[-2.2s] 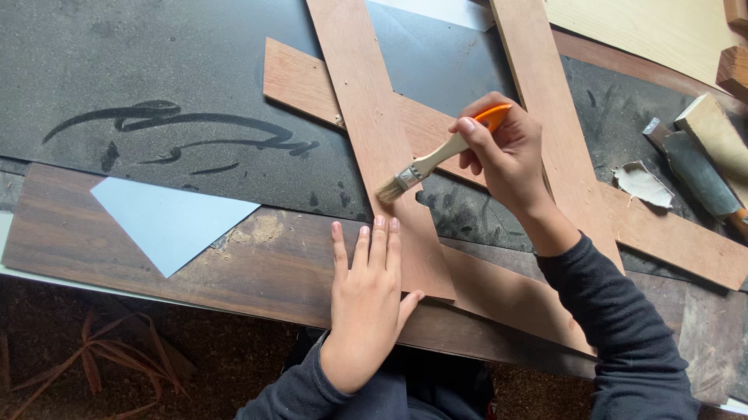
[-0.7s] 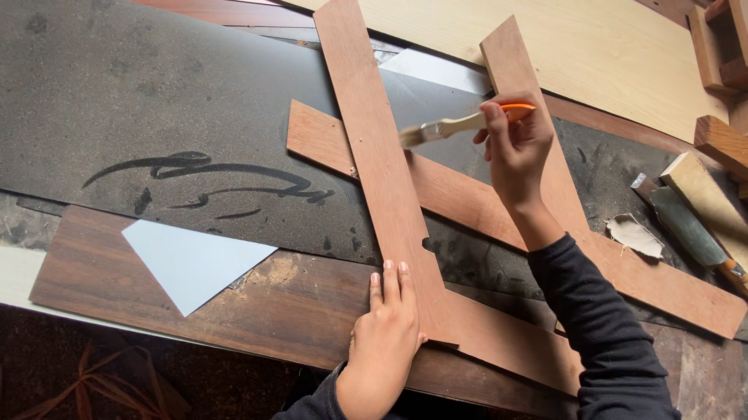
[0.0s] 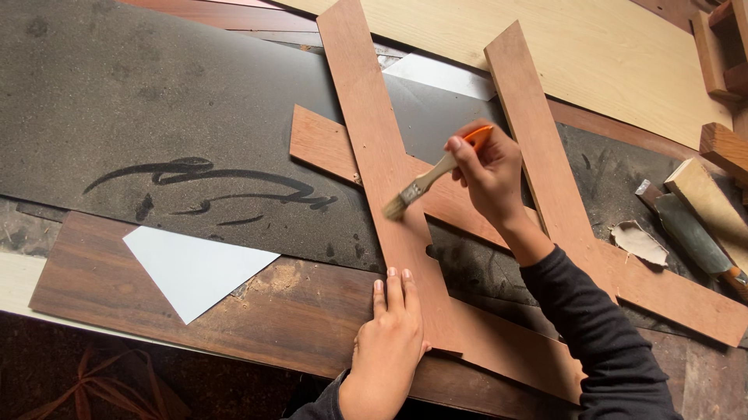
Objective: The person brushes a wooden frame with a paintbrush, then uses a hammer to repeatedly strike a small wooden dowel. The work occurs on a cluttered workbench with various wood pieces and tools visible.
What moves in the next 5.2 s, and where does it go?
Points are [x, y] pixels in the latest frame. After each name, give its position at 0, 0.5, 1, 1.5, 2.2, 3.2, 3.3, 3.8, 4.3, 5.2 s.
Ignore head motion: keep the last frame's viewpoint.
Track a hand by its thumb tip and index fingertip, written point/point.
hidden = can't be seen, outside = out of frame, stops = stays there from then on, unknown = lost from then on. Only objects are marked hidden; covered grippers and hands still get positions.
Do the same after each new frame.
paintbrush with orange-tipped handle: [439, 170] [444, 169] [453, 111] [442, 176] [472, 100] [439, 150] [428, 151] [452, 121] [492, 109] [473, 175]
left hand: [424, 345]/[405, 269] [425, 343]/[402, 271] [426, 345]/[405, 269] [425, 343]/[412, 259] [423, 333]/[410, 266] [408, 301]/[414, 269] [408, 303]/[413, 268] [407, 304]/[415, 273] [417, 335]/[407, 265] [406, 314]/[408, 274]
right hand: [455, 141]/[451, 148] [467, 138]/[461, 145] [472, 102]/[471, 99] [462, 148]/[456, 156] [497, 93]/[494, 89] [467, 122]/[457, 130] [451, 129]/[443, 134] [486, 95]/[476, 104] [525, 98]/[517, 99] [488, 147]/[484, 155]

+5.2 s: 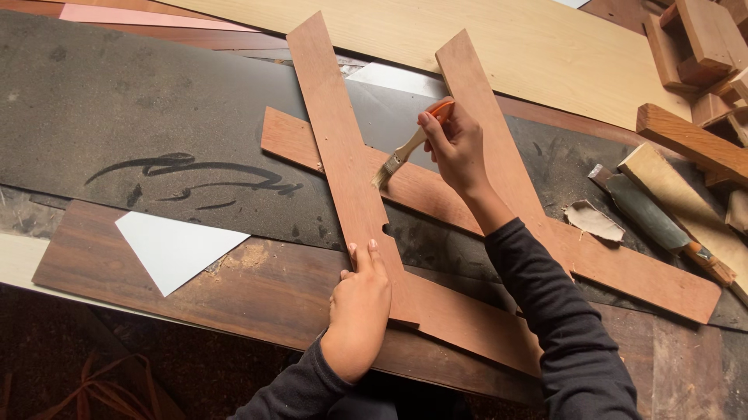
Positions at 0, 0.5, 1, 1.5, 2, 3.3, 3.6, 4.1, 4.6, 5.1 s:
paintbrush with orange-tipped handle: [414, 142] [408, 129] [422, 133] [414, 147] [405, 127] [422, 107] [419, 149] [433, 142] [435, 99] [433, 150]
left hand: [365, 279]/[367, 242] [363, 284]/[367, 236] [400, 268]/[374, 209] [381, 251]/[376, 211] [379, 271]/[379, 221] [393, 263]/[375, 236] [371, 256]/[370, 241] [389, 256]/[372, 237] [384, 255]/[373, 237] [393, 263]/[375, 233]
right hand: [421, 114]/[423, 124] [418, 101]/[420, 108] [441, 106]/[436, 115] [426, 115]/[424, 127] [412, 103]/[412, 110] [442, 86]/[435, 92] [429, 121]/[427, 130] [444, 110]/[439, 120] [452, 89]/[447, 89] [447, 124]/[443, 131]

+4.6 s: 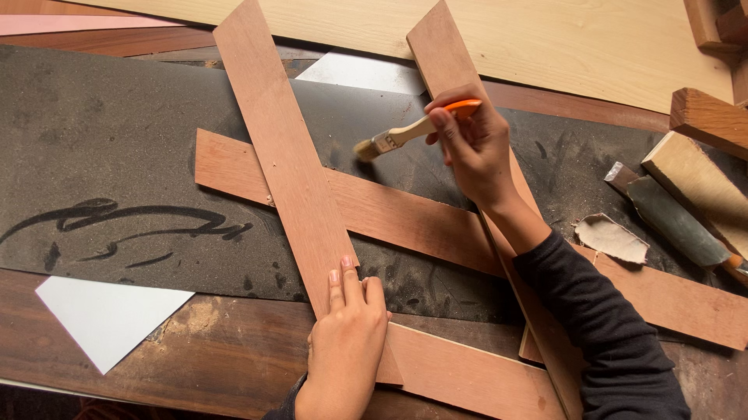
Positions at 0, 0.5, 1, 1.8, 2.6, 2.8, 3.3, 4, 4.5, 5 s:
paintbrush with orange-tipped handle: [417, 128] [420, 185] [458, 165] [457, 208] [470, 199] [490, 166] [491, 168] [506, 184] [539, 230] [545, 220]
left hand: [374, 305]/[360, 285] [386, 313]/[362, 281] [388, 313]/[361, 283] [395, 316]/[369, 260] [397, 327]/[379, 258] [397, 329]/[379, 260] [398, 329]/[380, 260] [398, 330]/[380, 261] [414, 342]/[385, 262] [482, 413]/[463, 335]
right hand: [437, 116]/[431, 113] [434, 156]/[430, 161] [487, 134]/[475, 142] [469, 181]/[465, 186] [488, 175]/[481, 178] [516, 152]/[505, 151] [511, 158]/[504, 156] [516, 160]/[515, 163] [542, 204]/[539, 212] [553, 210]/[554, 205]

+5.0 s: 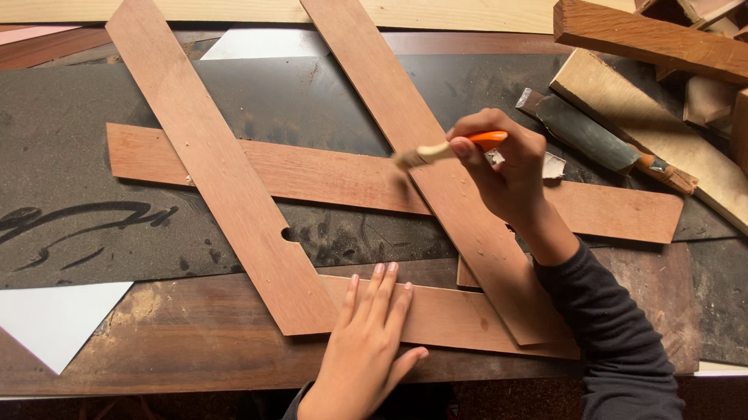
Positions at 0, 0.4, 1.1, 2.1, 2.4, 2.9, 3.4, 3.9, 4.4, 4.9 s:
paintbrush with orange-tipped handle: [449, 149] [425, 143] [538, 178] [593, 234] [578, 235] [571, 240] [567, 242] [560, 245] [553, 249] [545, 252]
left hand: [430, 354]/[403, 283] [420, 346]/[401, 278] [414, 332]/[407, 272] stops
right hand: [452, 137]/[455, 132] [425, 156]/[430, 140] [577, 181]/[564, 164] [647, 238]/[623, 226] [631, 236]/[608, 228] [620, 242]/[599, 232] [613, 243]/[594, 234] [611, 246]/[591, 236] [602, 249]/[585, 242] [597, 251]/[578, 243]

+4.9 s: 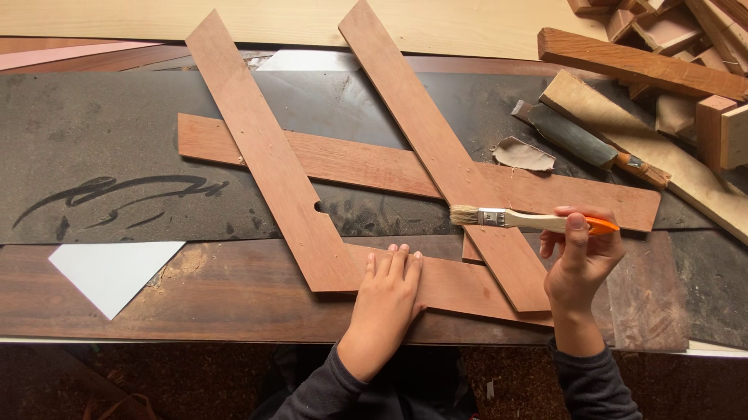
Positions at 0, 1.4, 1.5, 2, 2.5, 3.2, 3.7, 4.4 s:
paintbrush with orange-tipped handle: [533, 222] [459, 225] [451, 227] [422, 232] [409, 235] [398, 237] [395, 238] [391, 239]
left hand: [420, 304]/[414, 251] [382, 292]/[365, 248] [371, 291]/[351, 249] [351, 295]/[337, 257] [350, 296]/[336, 257] [334, 294]/[315, 261] stops
right hand: [575, 216]/[561, 215] [497, 217]/[485, 216] [488, 217]/[476, 217] [455, 221]/[445, 219] [442, 222]/[432, 221] [430, 223]/[420, 223] [424, 226]/[415, 226] [422, 226]/[413, 226]

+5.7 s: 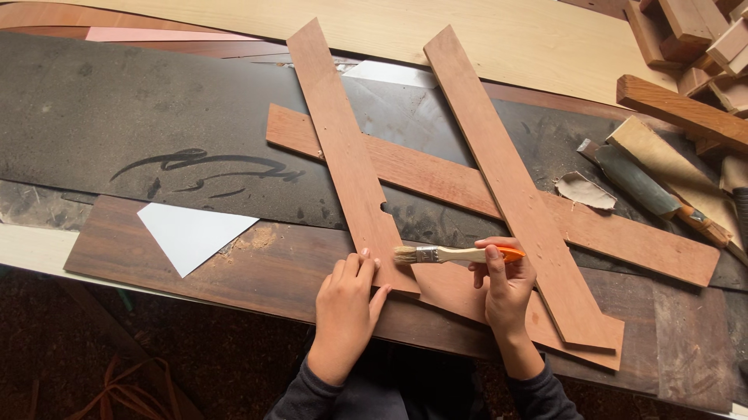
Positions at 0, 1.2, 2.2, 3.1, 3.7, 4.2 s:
paintbrush with orange-tipped handle: [458, 254] [529, 276] [601, 308] [637, 293] [678, 249] [672, 248]
left hand: [387, 288]/[373, 259] [459, 293]/[453, 259] [573, 293]/[584, 278] [620, 278]/[633, 269] [632, 255]/[676, 218] [627, 240]/[662, 222]
right hand: [491, 249]/[481, 246] [566, 276]/[552, 273] [620, 320]/[611, 309] [630, 310]/[646, 298] [685, 268]/[700, 260] [674, 271]/[699, 252]

